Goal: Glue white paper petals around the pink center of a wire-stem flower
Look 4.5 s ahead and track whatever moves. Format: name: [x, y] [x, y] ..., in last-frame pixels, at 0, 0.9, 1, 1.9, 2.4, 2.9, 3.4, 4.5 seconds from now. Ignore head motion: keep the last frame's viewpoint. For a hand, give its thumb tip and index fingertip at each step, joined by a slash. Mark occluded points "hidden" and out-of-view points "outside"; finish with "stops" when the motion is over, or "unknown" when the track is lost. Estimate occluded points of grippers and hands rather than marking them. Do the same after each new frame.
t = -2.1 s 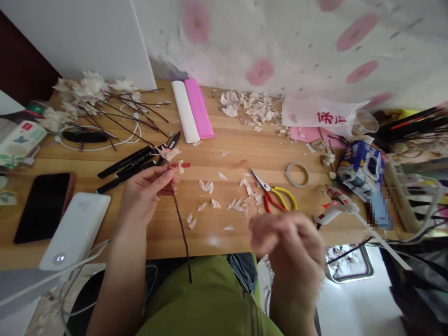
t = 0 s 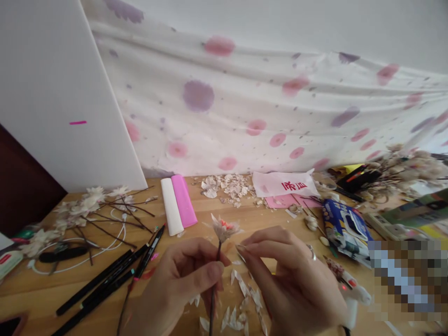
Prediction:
wire-stem flower with pink center: [218, 254] [221, 258] [222, 258] [224, 255] [221, 252] [220, 276] [212, 310] [234, 311]
white paper petal: [239, 248] [238, 242] [237, 241] [241, 234] [241, 229] hidden hidden hidden
left hand: [225, 265]/[224, 266] [231, 267]/[229, 270] [230, 268]/[229, 270] [228, 263]/[229, 267] [226, 260]/[227, 263] [233, 295]/[231, 284] [233, 325]/[224, 298] [229, 285]/[234, 325]
right hand: [244, 248]/[245, 252] [243, 244]/[244, 249] [243, 243]/[243, 248] [245, 240]/[245, 243] [254, 239]/[256, 246] [262, 259]/[252, 284] [231, 332]/[233, 295] outside/[239, 334]

